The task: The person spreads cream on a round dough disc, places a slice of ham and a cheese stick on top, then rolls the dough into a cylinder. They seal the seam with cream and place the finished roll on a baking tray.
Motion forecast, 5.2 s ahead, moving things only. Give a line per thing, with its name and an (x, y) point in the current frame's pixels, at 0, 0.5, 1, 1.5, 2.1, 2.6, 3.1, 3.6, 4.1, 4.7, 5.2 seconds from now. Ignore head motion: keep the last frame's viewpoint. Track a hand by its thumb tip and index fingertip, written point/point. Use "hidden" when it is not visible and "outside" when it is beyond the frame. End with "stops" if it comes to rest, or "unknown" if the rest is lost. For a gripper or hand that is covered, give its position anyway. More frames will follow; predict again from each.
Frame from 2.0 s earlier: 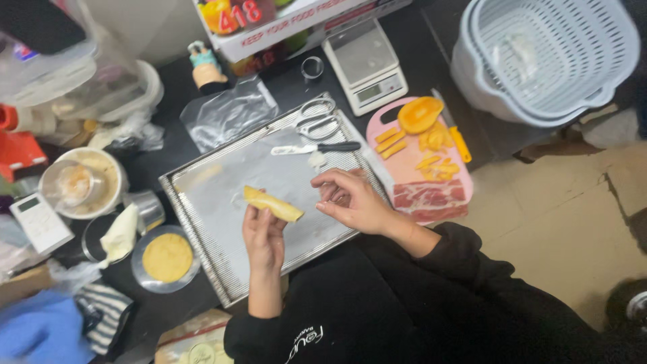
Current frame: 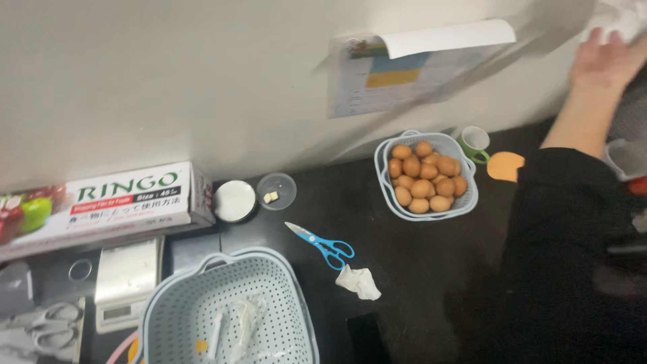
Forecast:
white paper tissue: (617, 18) (433, 196) outside outside outside outside outside outside outside outside outside
right hand: outside (401, 130)/(399, 107) outside outside outside outside outside outside outside outside outside

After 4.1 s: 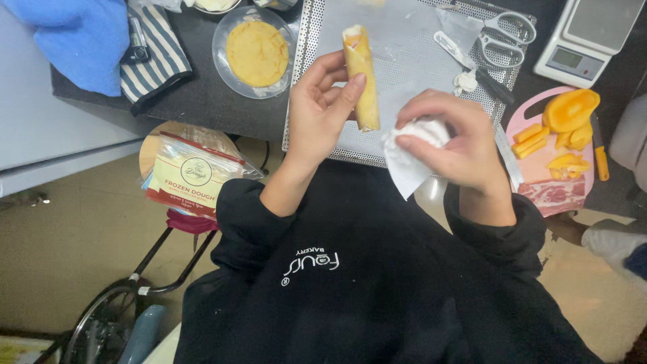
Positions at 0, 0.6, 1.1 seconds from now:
rolled yellow dough cylinder: (361, 79) (383, 86) (380, 79)
white paper tissue: (412, 152) (473, 114) (398, 151)
left hand: (360, 81)/(355, 52) (378, 106)/(378, 57) (383, 109)/(371, 59)
right hand: (403, 137)/(410, 124) (464, 107)/(490, 90) (402, 144)/(410, 127)

